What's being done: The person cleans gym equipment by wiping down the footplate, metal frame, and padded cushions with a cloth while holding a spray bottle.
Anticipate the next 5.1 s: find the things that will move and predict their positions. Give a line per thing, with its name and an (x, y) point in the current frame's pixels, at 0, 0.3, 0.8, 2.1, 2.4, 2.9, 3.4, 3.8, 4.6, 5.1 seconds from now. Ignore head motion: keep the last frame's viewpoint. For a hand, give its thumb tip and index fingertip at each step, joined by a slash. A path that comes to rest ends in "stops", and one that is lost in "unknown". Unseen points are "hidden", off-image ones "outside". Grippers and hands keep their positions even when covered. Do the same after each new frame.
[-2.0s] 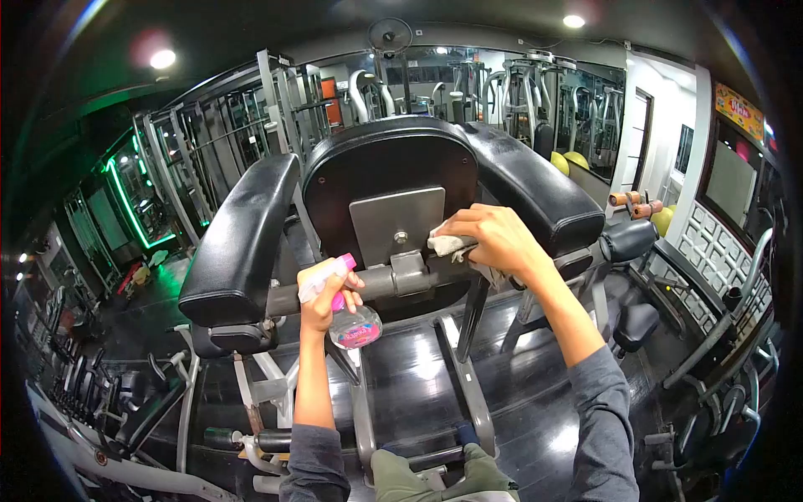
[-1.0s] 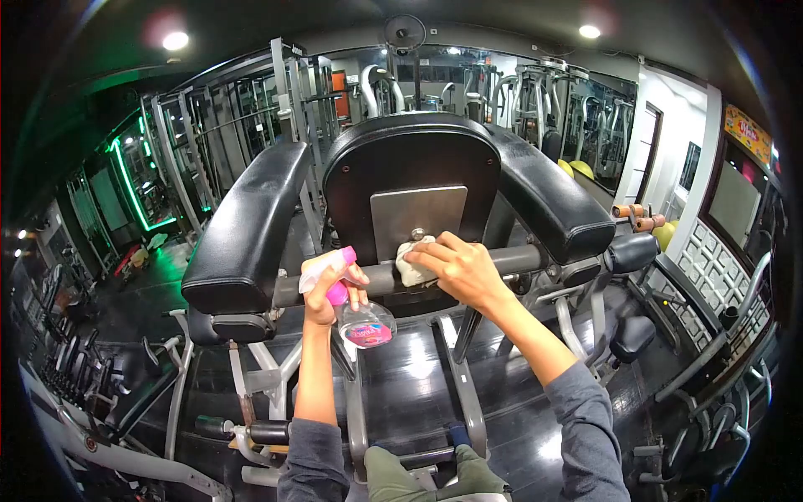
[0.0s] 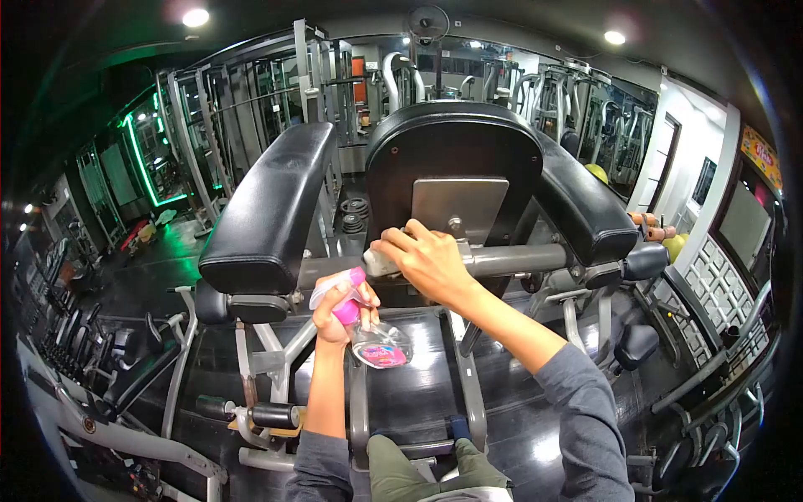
clear spray bottle with pink nozzle: (368, 330) (358, 340) (345, 360) (294, 396) (283, 399) (288, 397) (318, 317) (384, 218) (395, 230) (438, 250)
gray cleaning cloth: (381, 261) (385, 233) (396, 266) (366, 325) (313, 330) (303, 276) (443, 289) (573, 194) (534, 128) (539, 198)
left hand: (337, 286)/(364, 298) (355, 287)/(369, 299) (341, 311)/(351, 320) (278, 359)/(295, 364) (264, 362)/(279, 367) (272, 359)/(288, 367) (312, 227)/(339, 224) (429, 88)/(426, 128) (402, 129)/(415, 161) (446, 159)/(450, 190)
right hand: (398, 251)/(380, 239) (407, 233)/(384, 216) (417, 281)/(406, 261) (381, 297)/(375, 292) (321, 301)/(319, 297) (319, 294)/(308, 267) (446, 280)/(427, 250) (559, 173)/(555, 150) (525, 119)/(519, 105) (543, 183)/(545, 155)

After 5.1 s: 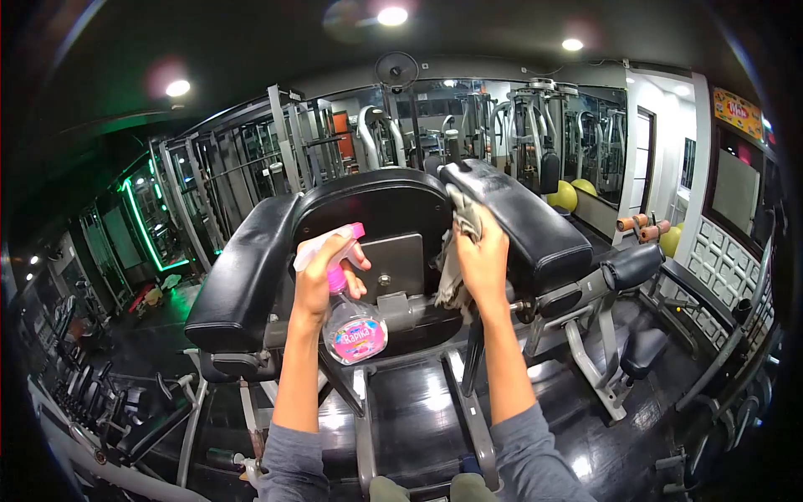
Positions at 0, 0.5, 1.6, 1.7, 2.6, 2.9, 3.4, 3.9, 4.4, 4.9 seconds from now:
clear spray bottle with pink nozzle: (349, 309) (361, 335) (270, 382) (269, 384) (302, 415) (363, 410) (374, 417) (360, 428) (337, 437) (334, 439)
gray cleaning cloth: (458, 242) (453, 290) (289, 222) (353, 252) (308, 352) (424, 409) (414, 392) (391, 363) (370, 360) (373, 366)
left hand: (342, 231)/(357, 255) (345, 266)/(362, 290) (240, 335)/(266, 347) (239, 338)/(266, 349) (294, 377)/(308, 387) (365, 374)/(370, 382) (369, 385)/(375, 388) (352, 398)/(360, 404) (328, 406)/(335, 411) (324, 410)/(331, 414)
right hand: (458, 226)/(458, 198) (454, 265)/(454, 243) (303, 221)/(302, 210) (302, 266)/(308, 260) (319, 347)/(292, 332) (427, 403)/(423, 383) (414, 383)/(422, 371) (390, 350)/(395, 342) (367, 341)/(380, 333) (368, 351)/(378, 341)

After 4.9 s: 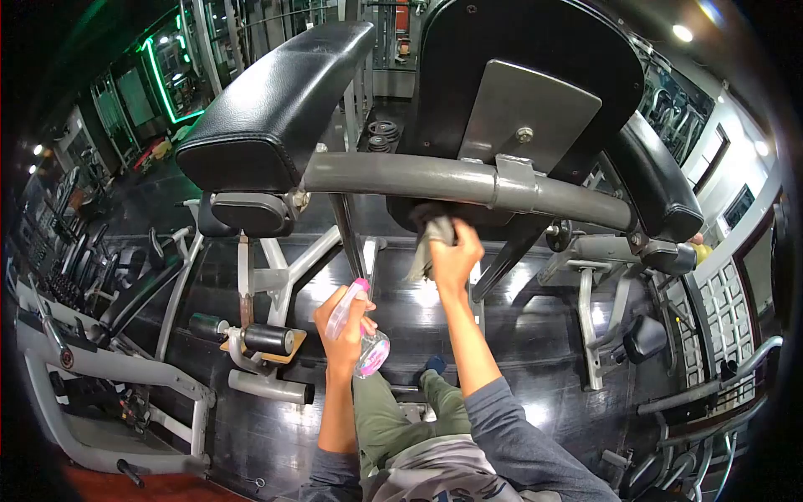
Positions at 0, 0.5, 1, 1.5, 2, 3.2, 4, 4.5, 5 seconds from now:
clear spray bottle with pink nozzle: (366, 339) (373, 333) (394, 324) (408, 317) (430, 314) (450, 315) (459, 316) (439, 313) (438, 312)
gray cleaning cloth: (432, 245) (431, 244) (450, 246) (465, 251) (491, 246) (517, 245) (506, 256) (517, 248) (486, 249)
left hand: (362, 295)/(367, 302) (368, 289)/(373, 296) (392, 283)/(397, 290) (408, 275)/(411, 285) (432, 271)/(434, 282) (457, 273)/(455, 285) (466, 273)/(465, 286) (440, 274)/(442, 284) (443, 275)/(443, 285)
right hand: (431, 225)/(447, 216) (429, 240)/(433, 228) (457, 241)/(462, 226) (472, 256)/(473, 237) (489, 238)/(502, 232) (525, 224)/(539, 228) (517, 242)/(524, 246) (523, 233)/(531, 244) (490, 236)/(506, 241)

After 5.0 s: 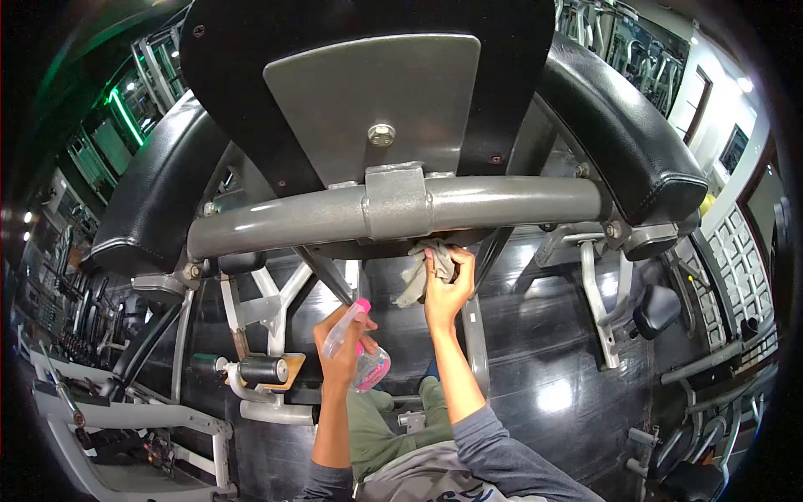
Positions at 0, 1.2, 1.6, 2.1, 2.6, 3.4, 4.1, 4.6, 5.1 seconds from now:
clear spray bottle with pink nozzle: (364, 355) (194, 400) (191, 414) (185, 409) (164, 397) (149, 382) (145, 394) stops
gray cleaning cloth: (424, 269) (201, 342) (132, 324) (144, 318) (181, 307) (142, 295) (104, 281) (98, 298) (99, 294)
left hand: (361, 314)/(369, 323) (148, 356)/(173, 361) (159, 376)/(176, 382) (154, 373)/(170, 375) (137, 363)/(150, 363) (118, 336)/(136, 335) (116, 355)/(133, 356) (116, 356)/(133, 360) (120, 359)/(137, 362)
right hand: (427, 252)/(448, 255) (217, 348)/(187, 326) (142, 313)/(129, 308) (159, 312)/(142, 310) (206, 304)/(171, 304) (166, 293)/(134, 291) (125, 276)/(94, 277) (98, 290)/(98, 283) (105, 288)/(97, 286)

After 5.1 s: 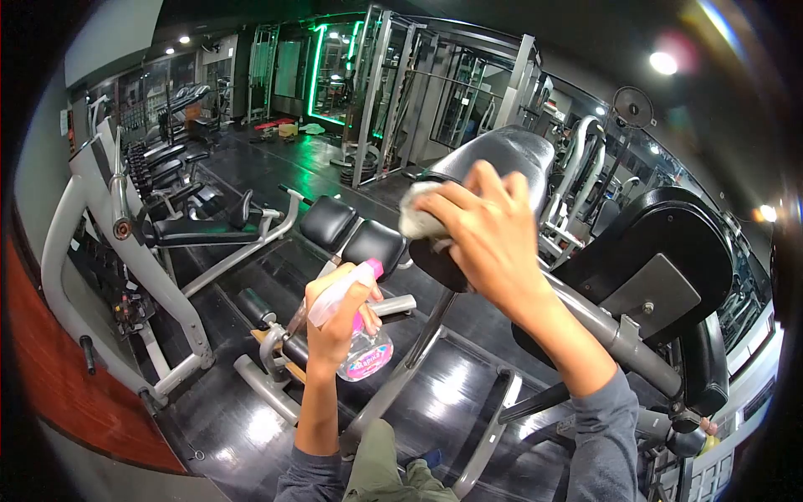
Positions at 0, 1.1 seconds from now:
clear spray bottle with pink nozzle: (361, 335) (448, 356)
gray cleaning cloth: (422, 212) (514, 284)
left hand: (366, 278)/(375, 297) (463, 298)/(463, 315)
right hand: (444, 221)/(432, 207) (521, 274)/(537, 256)

